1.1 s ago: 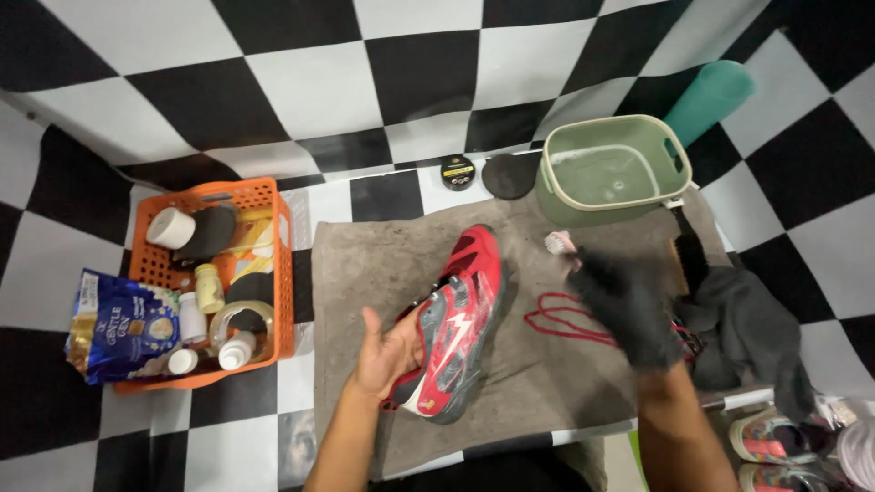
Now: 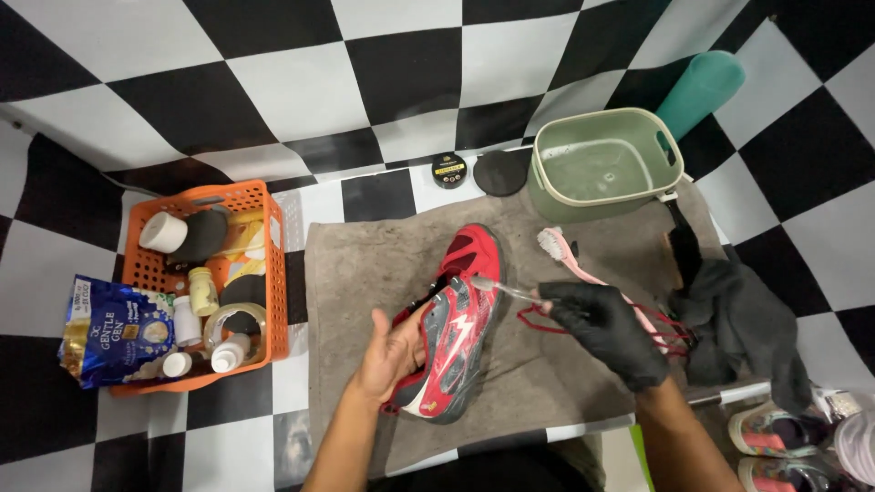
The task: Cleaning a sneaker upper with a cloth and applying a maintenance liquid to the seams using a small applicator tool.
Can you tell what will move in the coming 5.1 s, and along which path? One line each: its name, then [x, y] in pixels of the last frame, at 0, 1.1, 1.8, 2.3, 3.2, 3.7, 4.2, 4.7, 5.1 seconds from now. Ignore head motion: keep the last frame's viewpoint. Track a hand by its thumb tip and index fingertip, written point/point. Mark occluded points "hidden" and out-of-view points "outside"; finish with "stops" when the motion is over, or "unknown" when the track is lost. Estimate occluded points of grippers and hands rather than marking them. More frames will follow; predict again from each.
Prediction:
red and gray sneaker: [454, 325] [454, 326] [442, 325] stops
small clear toothbrush: [511, 291] [497, 339] [505, 290] [505, 293] [507, 271] [492, 326] [494, 321] [486, 324] [484, 310]
left hand: [373, 313]/[446, 300] [369, 316]/[445, 299] [348, 312]/[432, 295] [340, 312]/[426, 292] [343, 311]/[429, 298] [337, 311]/[425, 295] [335, 312]/[423, 299] [343, 312]/[429, 299] [344, 314]/[434, 303]
right hand: [550, 305]/[541, 285] [517, 368]/[511, 341] [532, 314]/[527, 299] [526, 302]/[528, 289] [527, 295]/[526, 280] [520, 334]/[521, 318] [517, 353]/[515, 335] [511, 346]/[507, 330] [509, 337]/[505, 321]

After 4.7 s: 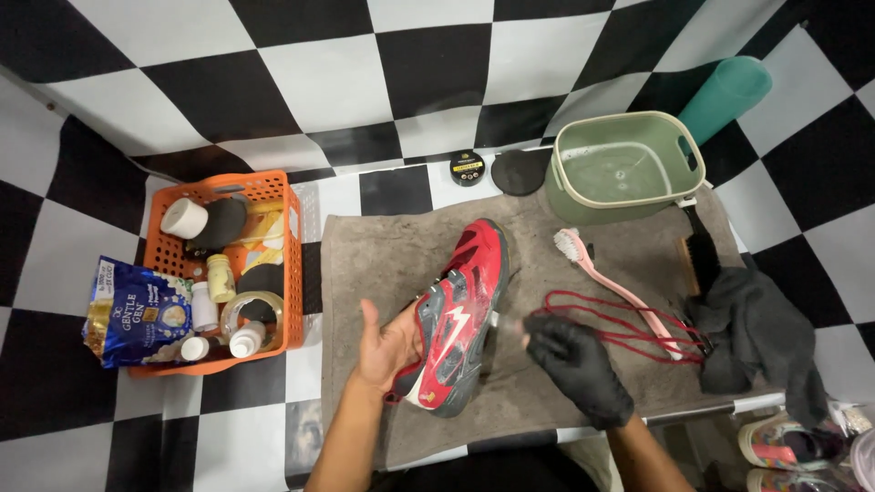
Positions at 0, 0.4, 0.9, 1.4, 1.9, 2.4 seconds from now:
small clear toothbrush: [502, 321] [500, 307] [485, 338] [481, 326] [482, 320] [483, 341]
right hand: [526, 344]/[522, 328] [524, 335]/[520, 319] [506, 336]/[499, 321] [497, 345]/[492, 332] [487, 340]/[489, 318] [499, 337]/[501, 316]

